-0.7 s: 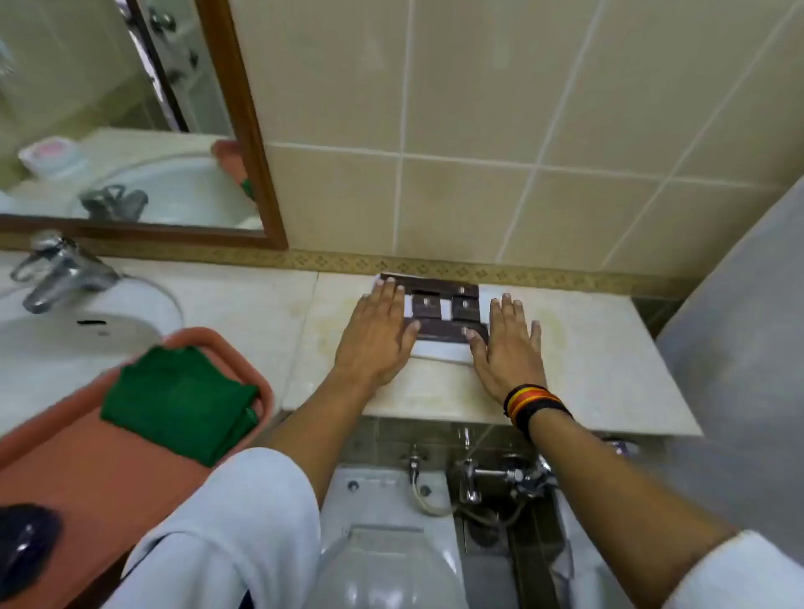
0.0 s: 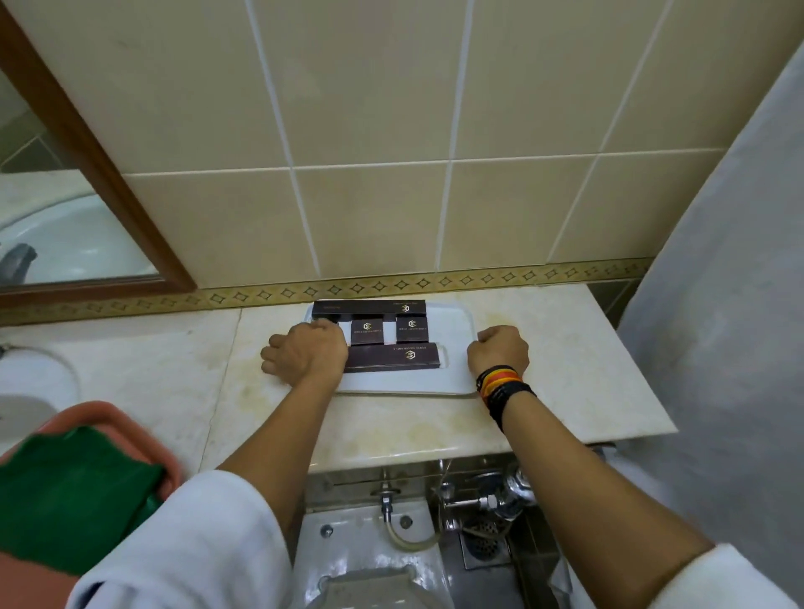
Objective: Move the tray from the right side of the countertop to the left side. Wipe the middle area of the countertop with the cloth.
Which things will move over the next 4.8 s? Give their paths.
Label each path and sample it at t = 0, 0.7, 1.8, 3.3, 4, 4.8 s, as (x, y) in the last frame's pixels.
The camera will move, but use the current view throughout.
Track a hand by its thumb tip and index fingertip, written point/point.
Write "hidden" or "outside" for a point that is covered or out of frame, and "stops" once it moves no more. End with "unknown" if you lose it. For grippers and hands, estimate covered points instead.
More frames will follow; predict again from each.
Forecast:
white tray with brown toiletry boxes: (392, 348) (623, 366) (571, 352) stops
green cloth: (69, 499) (69, 499) (69, 499) (387, 424) (446, 338) (332, 352)
left hand: (312, 323)/(300, 345) (568, 286)/(549, 285) (63, 396)/(44, 363) (333, 392)/(337, 361) (380, 391)/(375, 351) (335, 324)/(317, 306)
right hand: (483, 349)/(482, 346) (641, 449)/(663, 450) (200, 372)/(214, 317) (366, 425)/(383, 385) (423, 321)/(441, 296) (425, 323)/(426, 310)

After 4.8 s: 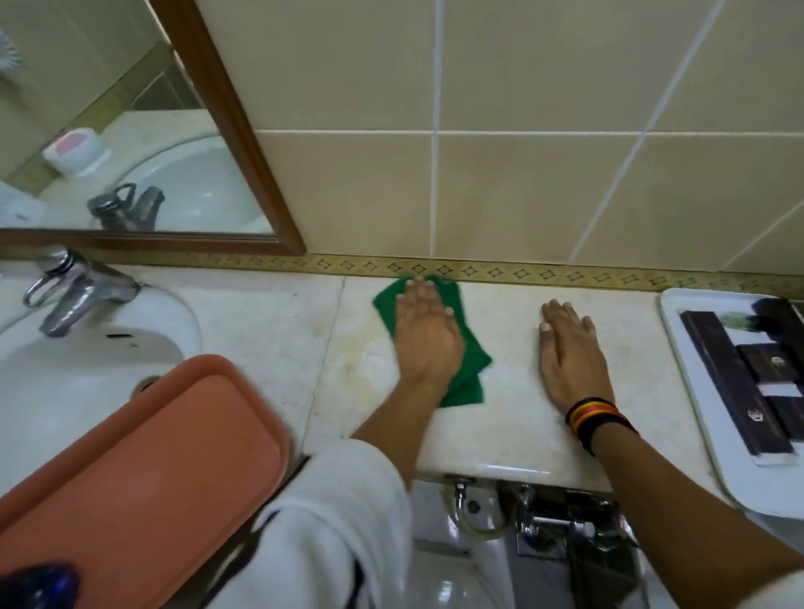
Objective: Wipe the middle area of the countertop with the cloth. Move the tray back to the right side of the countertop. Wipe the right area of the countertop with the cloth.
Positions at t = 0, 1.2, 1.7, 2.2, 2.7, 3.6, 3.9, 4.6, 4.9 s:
white tray with brown toiletry boxes: (751, 396) (751, 396) (785, 410) outside (510, 342) (477, 338) stops
green cloth: (435, 339) (312, 343) (309, 339) (309, 339) (309, 339) (319, 340) (572, 353) (715, 351) (783, 445)
left hand: (443, 310)/(423, 286) (323, 317)/(297, 298) (582, 282)/(575, 265) (693, 319)/(658, 327) (413, 315)/(397, 326) (298, 305)/(296, 291) (550, 313)/(558, 291) (578, 448)/(629, 427) (582, 446)/(634, 425)
right hand: (547, 324)/(546, 307) (541, 326)/(542, 310) (777, 508)/(788, 517) outside (626, 379)/(610, 367) (333, 386)/(324, 352) (591, 428)/(592, 374) (706, 341)/(714, 312) (764, 435)/(777, 404)

